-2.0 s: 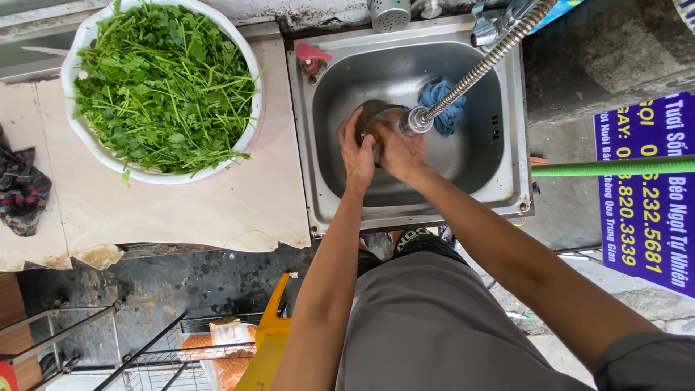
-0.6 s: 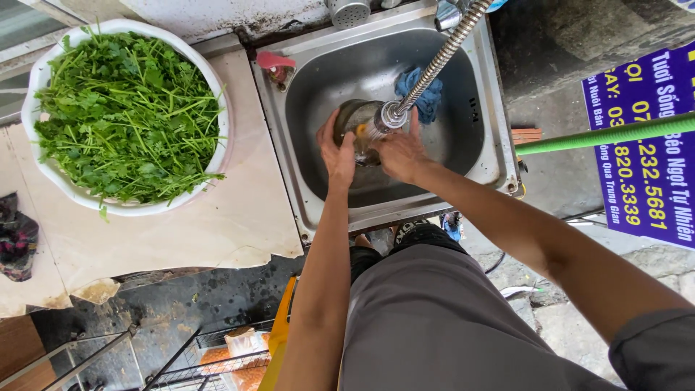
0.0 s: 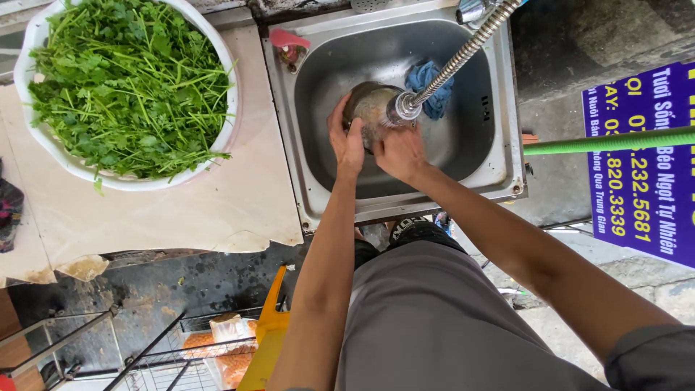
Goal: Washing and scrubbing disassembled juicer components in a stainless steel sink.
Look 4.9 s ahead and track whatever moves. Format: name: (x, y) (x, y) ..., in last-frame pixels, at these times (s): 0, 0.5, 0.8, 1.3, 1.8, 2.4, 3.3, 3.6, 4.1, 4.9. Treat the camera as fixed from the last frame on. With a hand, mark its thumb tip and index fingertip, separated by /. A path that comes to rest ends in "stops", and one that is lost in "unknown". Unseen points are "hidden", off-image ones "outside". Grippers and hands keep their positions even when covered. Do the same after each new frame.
translucent brown juicer bowl: (374, 113) (373, 112) (376, 115) (373, 108) (372, 109) (375, 114) (353, 104) (355, 103) (354, 104) (360, 105)
left hand: (359, 121)/(349, 94) (359, 119)/(349, 94) (365, 119)/(352, 93) (360, 117)/(347, 91) (360, 117)/(349, 90) (363, 116)/(349, 92) (331, 113)/(330, 106) (332, 112)/(332, 103) (330, 115)/(340, 110) (341, 111)/(324, 93)
right hand: (378, 144)/(378, 134) (369, 137)/(369, 118) (384, 144)/(383, 131) (384, 139)/(377, 114) (383, 141)/(376, 116) (382, 143)/(374, 112) (383, 154)/(391, 155) (377, 170)/(379, 168) (366, 167)/(367, 164) (412, 136)/(417, 128)

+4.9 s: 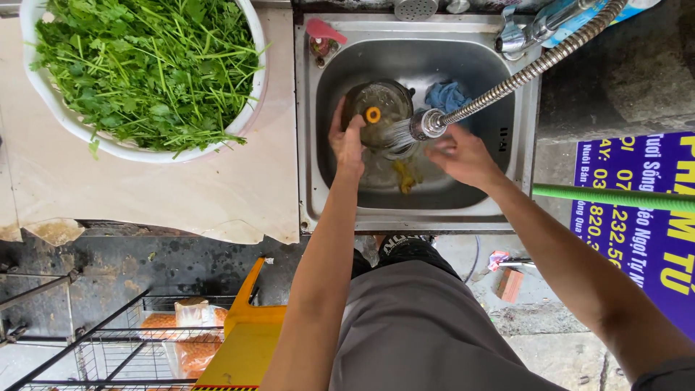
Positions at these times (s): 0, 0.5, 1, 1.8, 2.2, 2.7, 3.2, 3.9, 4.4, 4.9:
translucent brown juicer bowl: (379, 115) (384, 114) (406, 136) (371, 121) (371, 122) (365, 117) (375, 111) (378, 110) (365, 117) (361, 114)
flexible chrome faucet sprayer: (428, 124) (406, 114) (475, 131) (437, 127) (422, 120) (419, 118) (418, 109) (388, 126) (423, 121) (423, 121)
left hand: (359, 118)/(344, 96) (371, 116)/(352, 109) (399, 182)/(403, 135) (355, 139)/(371, 126) (356, 142)/(374, 127) (351, 135)/(367, 119) (360, 127)/(332, 102) (361, 123)/(341, 110) (356, 133)/(328, 114) (351, 127)/(323, 111)
right hand: (425, 156)/(431, 149) (403, 120)/(403, 90) (464, 135)/(465, 112) (440, 139)/(439, 129) (429, 128)/(428, 119) (428, 128)/(425, 117) (417, 117)/(415, 108) (400, 124)/(398, 112) (430, 138)/(437, 96) (454, 91)/(434, 96)

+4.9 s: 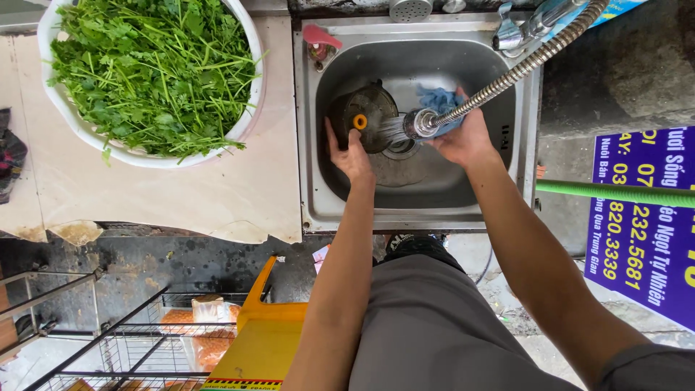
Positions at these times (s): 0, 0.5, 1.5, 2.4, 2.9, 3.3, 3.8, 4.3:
translucent brown juicer bowl: (364, 118) (376, 117) (386, 115) (385, 123) (396, 131) (395, 155) (394, 166) (379, 173)
blue cleaning cloth: (441, 108) (380, 128) hidden hidden (414, 159) (456, 102) stops
left hand: (354, 131)/(327, 116) (366, 124)/(341, 109) (402, 134)/(349, 129) (395, 131)/(320, 130) (397, 133)/(364, 119) (390, 147)/(369, 124) (386, 148)/(380, 137) (379, 149)/(386, 134)
right hand: (457, 93)/(437, 98) (382, 154)/(381, 121) (391, 145)/(390, 142) (388, 141)/(381, 134) (433, 167)/(412, 154) (431, 122)/(426, 98) (392, 119)/(389, 92) (423, 131)/(423, 121)

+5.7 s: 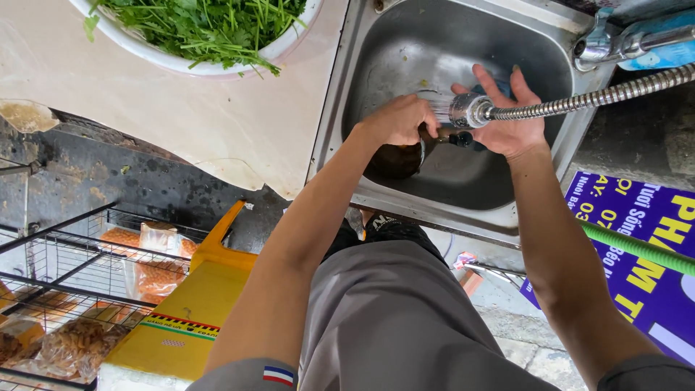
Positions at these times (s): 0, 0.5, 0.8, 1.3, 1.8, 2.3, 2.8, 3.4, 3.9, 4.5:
translucent brown juicer bowl: (397, 150) (396, 143) (391, 135) (405, 126) (420, 105) (422, 118) (442, 115) (440, 113) (458, 108) (456, 97)
flexible chrome faucet sprayer: (472, 111) (472, 111) (472, 111) (472, 111) (472, 111) (464, 108) (473, 135) (498, 106) (545, 149) (554, 146)
left hand: (411, 137)/(437, 135) (406, 131)/(430, 127) (409, 130)/(423, 129) (403, 107)/(418, 96) (398, 105)/(401, 76) (395, 127)/(380, 83) (423, 117)/(413, 85) (421, 118)/(411, 86) (435, 168)/(459, 150) (427, 153)/(451, 150)
right hand: (526, 68)/(480, 65) (519, 59)/(472, 57) (479, 70)/(441, 83) (506, 77)/(483, 75) (450, 102)/(436, 90) (468, 121)/(474, 92) (472, 130)/(472, 109) (474, 113)/(476, 96) (512, 151)/(513, 132) (508, 158)/(518, 118)

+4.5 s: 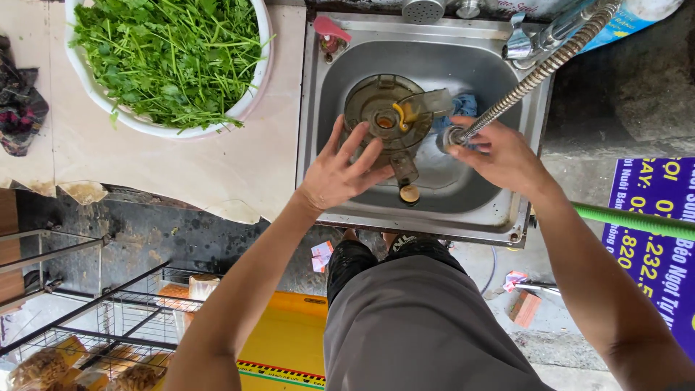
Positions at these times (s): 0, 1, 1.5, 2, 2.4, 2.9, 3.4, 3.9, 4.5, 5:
translucent brown juicer bowl: (388, 117) (385, 128) (383, 133) (385, 127) (374, 130) (388, 135) (387, 134) (385, 136) (394, 112) (400, 118)
flexible chrome faucet sprayer: (455, 138) (427, 140) (427, 140) (427, 140) (427, 140) (426, 139) (404, 116) (403, 108) (428, 122) (428, 122)
left hand: (380, 168)/(394, 161) (368, 175)/(370, 164) (365, 179)/(367, 168) (366, 172)/(366, 159) (364, 165)/(385, 155) (371, 134)/(360, 112) (368, 140)/(356, 117) (368, 144)/(357, 114) (379, 123)/(378, 106) (377, 119)/(380, 97)
right hand: (455, 157)/(455, 122) (558, 84)/(502, 129) (554, 108)/(478, 147) (556, 101)/(480, 133) (450, 176)/(444, 136) (434, 153)/(432, 141) (413, 129)/(413, 121) (406, 121)/(408, 112) (515, 133)/(515, 122) outside/(678, 198)

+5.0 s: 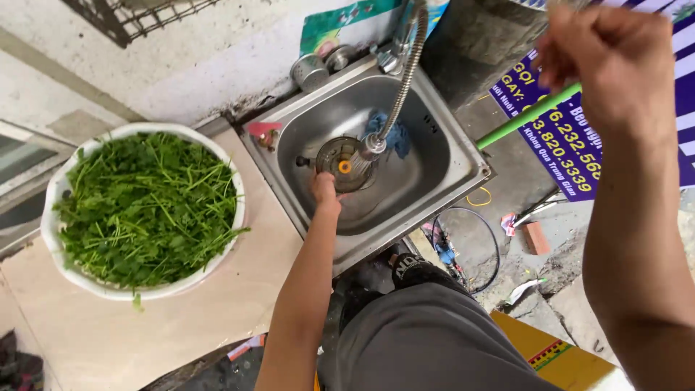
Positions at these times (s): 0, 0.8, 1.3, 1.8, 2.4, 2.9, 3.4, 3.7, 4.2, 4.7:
translucent brown juicer bowl: (344, 164) (345, 193) (344, 194) (339, 194) (344, 193) stops
thin metal cleaning pick: hidden (406, 166) (420, 166) (415, 169) (407, 162) (401, 167) (398, 167) (401, 161) (396, 157) (401, 155)
left hand: (330, 177)/(319, 162) (323, 180)/(331, 168) (326, 174)/(335, 166) stops
right hand: (559, 31)/(544, 61) (429, 168)/(427, 167) (438, 169)/(433, 168) (429, 179)/(424, 168) (416, 173)/(413, 165) (414, 176)/(412, 169) (406, 172)/(405, 167) (408, 166)/(407, 161) (406, 162)/(405, 158) (404, 158)/(404, 154)

